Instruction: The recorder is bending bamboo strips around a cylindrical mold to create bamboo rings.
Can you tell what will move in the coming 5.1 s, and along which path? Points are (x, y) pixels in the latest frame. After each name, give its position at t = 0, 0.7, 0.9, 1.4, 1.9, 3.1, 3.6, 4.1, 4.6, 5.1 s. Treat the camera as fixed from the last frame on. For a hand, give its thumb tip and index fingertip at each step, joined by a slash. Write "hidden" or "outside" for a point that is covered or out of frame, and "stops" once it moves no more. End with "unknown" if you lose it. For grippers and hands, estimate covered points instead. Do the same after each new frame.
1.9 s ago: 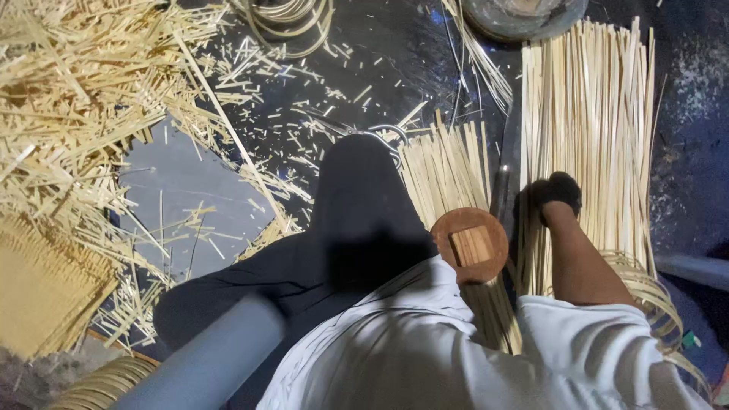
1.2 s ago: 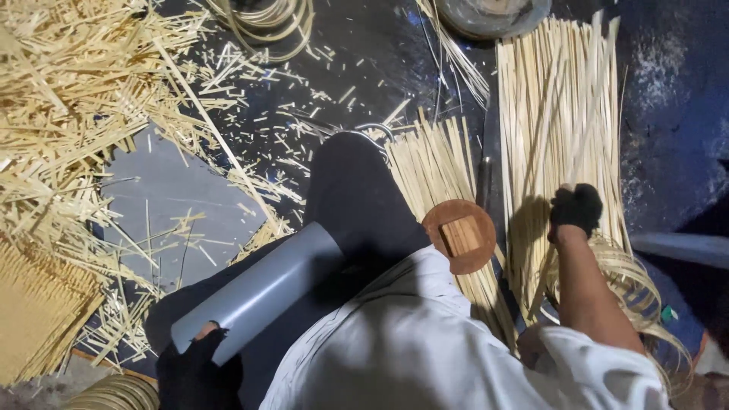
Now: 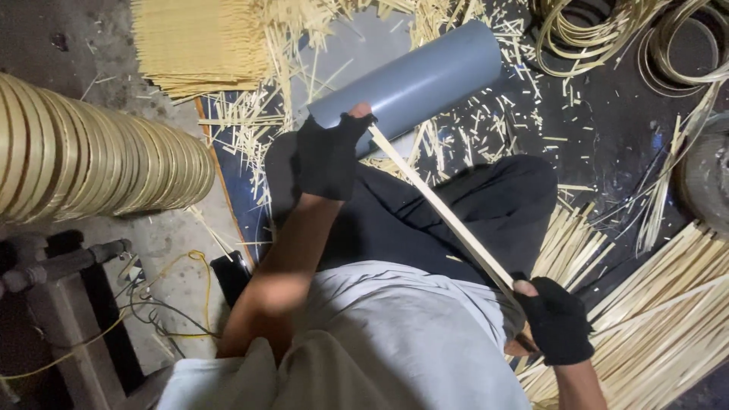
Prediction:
gray plastic pipe: (406, 87) (433, 101) (425, 105) (435, 102) (555, 314) (487, 121) (567, 3) (447, 183) (577, 148) (503, 202)
pair of bamboo strips: (478, 248) (452, 215) (448, 215) (442, 208) (685, 128) (526, 52) (392, 143) (686, 136) (446, 139) (487, 193)
left hand: (366, 106)/(362, 107) (378, 121)/(377, 120) (370, 127)/(372, 122) (363, 151)/(376, 128) (460, 147)/(417, 93) (471, 157)/(440, 118) (399, 76)/(387, 61) (463, 223)/(441, 174) (425, 154)/(437, 118) (468, 244)/(465, 231)
right hand: (521, 285)/(523, 293) (463, 245)/(469, 226) (463, 240)/(461, 218) (456, 242)/(454, 216) (559, 218)/(561, 227) (464, 262)/(467, 274) (467, 221)/(454, 173) (535, 180)/(529, 179) (510, 195)/(505, 187) (524, 233)/(520, 233)

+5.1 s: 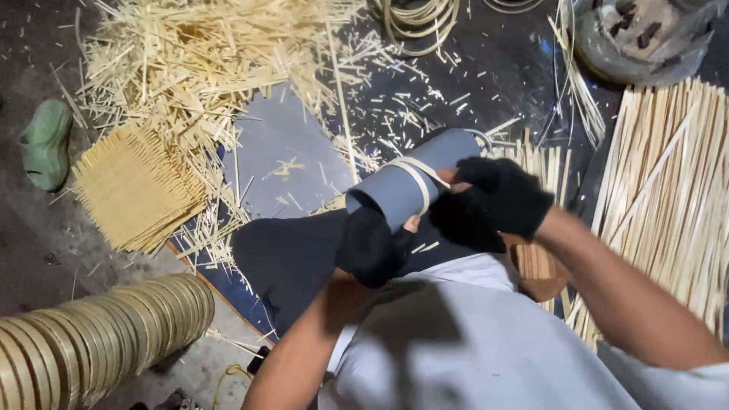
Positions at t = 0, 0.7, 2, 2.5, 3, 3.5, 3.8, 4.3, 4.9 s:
gray plastic pipe: (416, 177) (387, 166) (392, 177) (376, 172) (319, 127) (284, 111) (294, 113) (302, 114) (306, 124)
pair of bamboo strips: (418, 173) (394, 165) (440, 66) stops
pair of bamboo strips: hidden hidden hidden (655, 220) (520, 198) (460, 203) (467, 206) (472, 218) (463, 209)
left hand: (415, 226)/(404, 218) (362, 183)/(351, 190) (386, 209)/(378, 203) (360, 196)/(351, 197) (309, 189)/(304, 164) (266, 142)/(267, 137) (268, 146)/(266, 142) (275, 148)/(275, 149) (281, 152)/(282, 153)
right hand: (451, 189)/(451, 189) (397, 158)/(368, 163) (608, 197)/(643, 197) (636, 235)/(646, 240) (522, 212)/(529, 226) (476, 216)/(493, 223) (474, 223)/(483, 218) (470, 231)/(482, 226) (493, 221)/(490, 221)

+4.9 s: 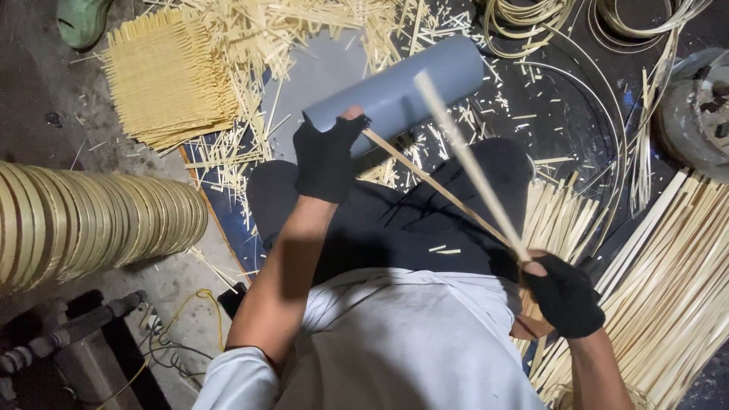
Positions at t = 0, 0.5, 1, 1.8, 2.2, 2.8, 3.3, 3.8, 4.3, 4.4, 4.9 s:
gray plastic pipe: (394, 93) (410, 110) (410, 114) (434, 132) (447, 139) (455, 126) (526, 257) (478, 36) (422, 24) (419, 29) (468, 56)
pair of bamboo strips: (510, 241) (469, 236) (470, 229) (440, 220) (435, 216) (454, 216) outside (479, 132) (451, 114) (445, 117) (433, 124)
left hand: (358, 112)/(355, 113) (372, 124)/(363, 123) (369, 125)/(362, 124) (384, 142)/(389, 141) (366, 170)/(379, 151) (389, 155)/(393, 140) (492, 257)/(465, 236) (405, 107)/(395, 68) (387, 64)/(362, 54) (383, 66)/(358, 56) (392, 120)/(386, 86)
right hand: (526, 261)/(520, 258) (497, 267)/(498, 263) (504, 253)/(511, 263) (458, 243)/(460, 220) (457, 240)/(459, 219) (462, 246)/(462, 222) (545, 191)/(542, 199) (485, 222)/(494, 198) (471, 221)/(478, 197) (471, 222)/(473, 199) (456, 221)/(460, 218)

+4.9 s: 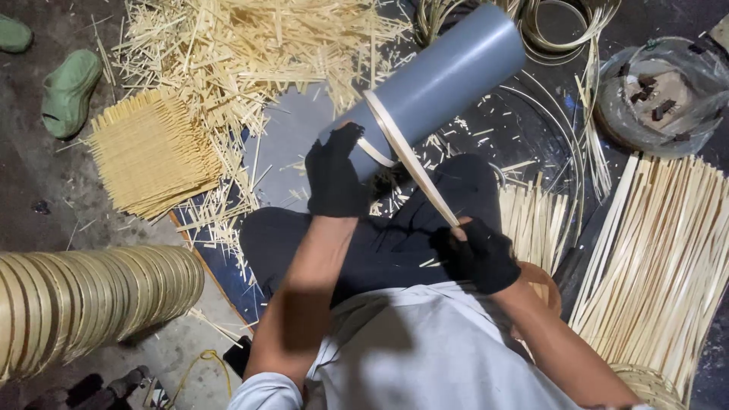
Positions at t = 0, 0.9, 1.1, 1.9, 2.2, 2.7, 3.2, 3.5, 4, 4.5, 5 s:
gray plastic pipe: (421, 91) (461, 195) (466, 189) (455, 146) (437, 191) (411, 189) (402, 195) (385, 199) (324, 151) (339, 113) (380, 103)
pair of bamboo strips: (404, 154) (516, 184) (511, 182) (524, 122) (518, 86) (572, 97) hidden hidden hidden hidden hidden
pair of bamboo strips: hidden hidden hidden hidden hidden hidden (590, 274) (591, 298) (508, 230) (459, 269) (478, 266)
left hand: (368, 155)/(357, 128) (446, 235)/(445, 231) (458, 224)/(459, 208) (444, 190)/(431, 174) (430, 225)/(415, 212) (401, 218)/(384, 215) (386, 210)/(369, 208) (353, 210)/(342, 217) (296, 197)/(297, 179) (300, 141)/(297, 133) (334, 136)/(333, 130)
right hand: (445, 234)/(448, 231) (480, 216)/(486, 215) (475, 207)/(464, 213) (462, 182)/(463, 174) (553, 164)/(547, 163) (585, 213)/(598, 218) (564, 296)/(577, 299) (593, 298)/(605, 305) (532, 262)/(534, 280) (505, 304)/(520, 319) (496, 289)/(503, 289)

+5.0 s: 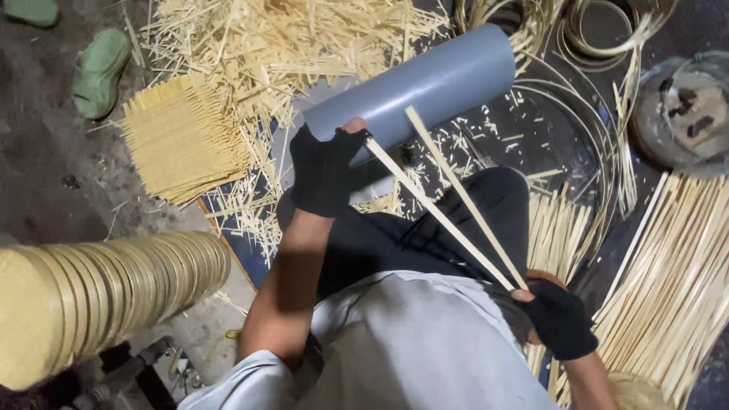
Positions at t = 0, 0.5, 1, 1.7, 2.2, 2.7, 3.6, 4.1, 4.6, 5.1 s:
gray plastic pipe: (410, 91) (388, 113) (409, 124) (416, 135) (433, 147) (436, 148) (469, 125) (524, 258) (491, 203) (464, 175)
pair of bamboo strips: (499, 269) (488, 243) (477, 243) (461, 236) (456, 227) (437, 222) (474, 131) (517, 243) (477, 203) (450, 177)
left hand: (359, 124)/(357, 117) (356, 136)/(346, 128) (371, 146)/(361, 142) (371, 153)/(367, 151) (387, 161)/(382, 157) (367, 164)/(376, 161) (452, 148)/(394, 121) (489, 260)/(492, 245) (487, 236)/(478, 219) (454, 187)/(419, 173)
right hand: (513, 291)/(520, 292) (525, 270)/(527, 268) (501, 267)/(502, 263) (478, 259)/(481, 241) (474, 251)/(476, 231) (460, 254)/(454, 230) (526, 196)/(515, 180) (551, 220)/(555, 209) (489, 221)/(478, 230) (467, 178)/(446, 179)

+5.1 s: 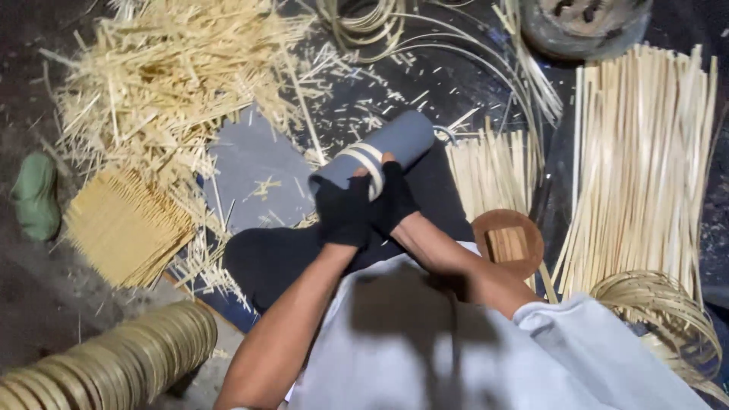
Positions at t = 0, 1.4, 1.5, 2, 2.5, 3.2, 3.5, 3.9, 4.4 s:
gray plastic pipe: (372, 156) (368, 182) (364, 182) (337, 165) (256, 114) (267, 121) (265, 119) (268, 116) (261, 127)
pair of bamboo strips: hidden hidden (599, 212) (608, 130) (406, 216) (423, 221) (423, 221) (422, 225) (402, 223)
left hand: (365, 172)/(334, 171) (372, 206)/(356, 195) (369, 205)/(353, 195) (317, 176)/(308, 183) (233, 145)/(236, 150) (230, 159)/(237, 159) (230, 157)/(238, 157) (230, 155)/(243, 154) (237, 162)/(245, 161)
right hand: (389, 155)/(370, 164) (567, 241)/(588, 236) (581, 233)/(595, 234) (612, 158)/(609, 161) (444, 235)/(451, 242) (442, 234)/(449, 235) (439, 235)/(446, 233) (438, 237)/(446, 235) (446, 225)/(445, 216)

